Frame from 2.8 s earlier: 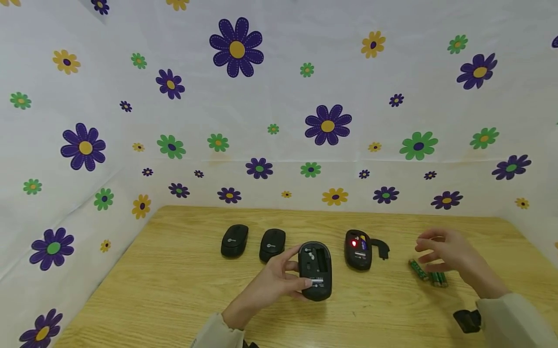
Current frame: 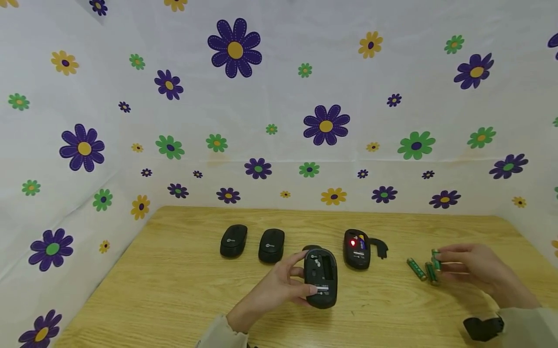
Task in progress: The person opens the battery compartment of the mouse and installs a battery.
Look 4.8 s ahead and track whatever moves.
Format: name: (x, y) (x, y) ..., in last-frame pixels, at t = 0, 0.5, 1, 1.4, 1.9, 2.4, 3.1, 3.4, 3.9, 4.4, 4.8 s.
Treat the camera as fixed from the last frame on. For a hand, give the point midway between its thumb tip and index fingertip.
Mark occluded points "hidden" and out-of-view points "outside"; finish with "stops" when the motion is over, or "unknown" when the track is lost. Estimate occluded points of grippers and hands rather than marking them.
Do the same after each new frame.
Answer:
black wireless mouse: (320, 278) (326, 284) (331, 285) (335, 285) (340, 285) (344, 286) (344, 285) (345, 284) (342, 282) stops
green AA battery: (436, 260) (426, 257) (405, 254) (393, 256) (379, 258) (370, 260) (361, 260) (359, 258) (354, 260) (349, 267) (347, 268)
left hand: (315, 265) (320, 270) (325, 271) (327, 270) (332, 271) (336, 271) (337, 269) (337, 269) (336, 269) (334, 267) (333, 265)
right hand: (431, 251) (421, 249) (400, 245) (388, 246) (376, 247) (368, 249) (359, 248) (357, 248) (351, 247) (346, 254) (345, 250)

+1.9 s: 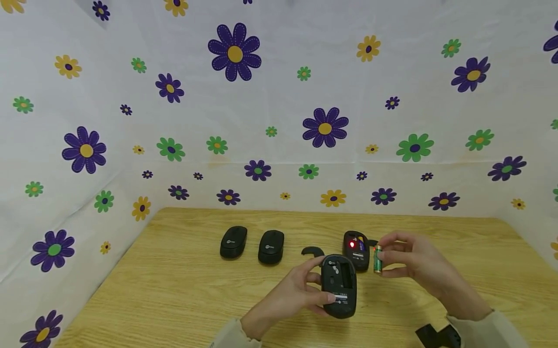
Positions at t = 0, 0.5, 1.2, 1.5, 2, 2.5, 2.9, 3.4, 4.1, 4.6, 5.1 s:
black wireless mouse: (338, 286) (343, 287) (343, 286) (343, 286) (341, 284) (340, 283) (338, 281) (339, 282) (339, 285) (338, 283) (322, 275)
green AA battery: (378, 259) (368, 261) (359, 261) (357, 260) (352, 262) (348, 269) (345, 270) (346, 271) (347, 274) (345, 274) (329, 264)
left hand: (331, 272) (335, 272) (335, 270) (336, 270) (334, 270) (333, 268) (332, 266) (333, 268) (333, 269) (331, 269) (317, 261)
right hand: (374, 248) (366, 250) (358, 249) (356, 249) (350, 249) (344, 256) (343, 251) (340, 255) (338, 258) (337, 258) (330, 260)

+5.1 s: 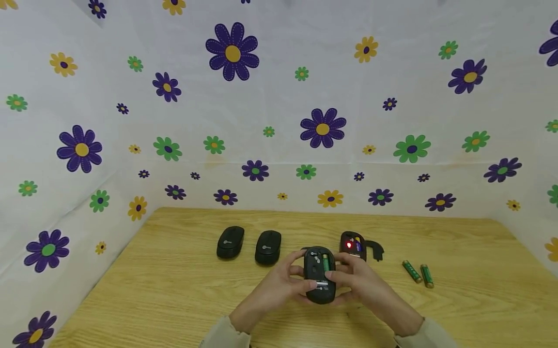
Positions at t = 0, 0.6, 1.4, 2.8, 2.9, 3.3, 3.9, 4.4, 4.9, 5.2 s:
black wireless mouse: (319, 276) (302, 261) (293, 255) (302, 251) stops
green AA battery: (326, 265) (308, 252) (297, 248) (307, 244) stops
left hand: (314, 262) (296, 252) (287, 251) (289, 245) (285, 244) (271, 241) (258, 236) stops
right hand: (327, 260) (313, 258) (303, 254) (314, 247) (314, 245) (303, 242) (292, 240) (280, 235) (274, 236) (271, 240)

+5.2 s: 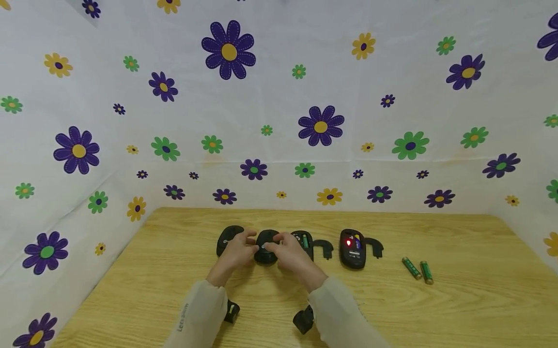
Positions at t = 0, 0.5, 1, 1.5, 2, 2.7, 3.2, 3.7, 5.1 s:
black wireless mouse with round white sticker: (267, 246) (263, 247) (264, 242) (271, 242) (280, 245) (291, 245) (301, 251) (314, 257) (337, 286)
curved black battery cover: hidden hidden hidden hidden hidden hidden (305, 241) (320, 241) (344, 266)
left hand: (259, 237) (258, 239) (260, 235) (267, 234) (274, 239) (284, 245) (295, 245) (307, 251) (328, 271)
right hand: (270, 239) (269, 239) (275, 241) (281, 243) (290, 241) (299, 243) (308, 244) (321, 246) (339, 266)

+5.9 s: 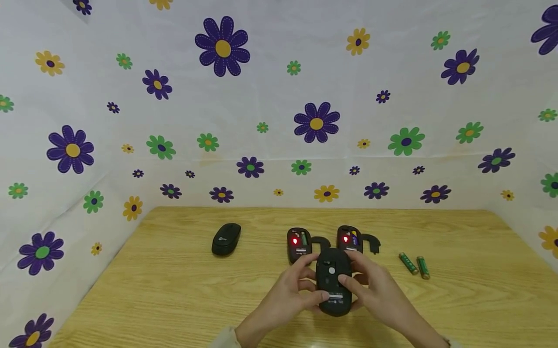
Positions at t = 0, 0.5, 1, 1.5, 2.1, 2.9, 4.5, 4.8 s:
curved black battery cover: (340, 258) (341, 256) (350, 237) (368, 245) (382, 260) (384, 278) (382, 283) (382, 283)
right hand: (337, 263) (341, 259) (353, 244) (371, 247) (383, 259) (385, 272) (423, 248) (428, 248)

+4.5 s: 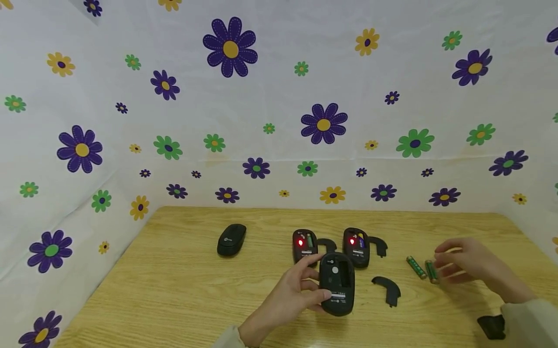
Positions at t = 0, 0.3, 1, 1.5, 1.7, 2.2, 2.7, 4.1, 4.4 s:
green AA battery: (432, 272) (432, 272) (432, 272) (432, 271) (432, 270) (433, 262) (425, 258) (376, 263) (365, 262)

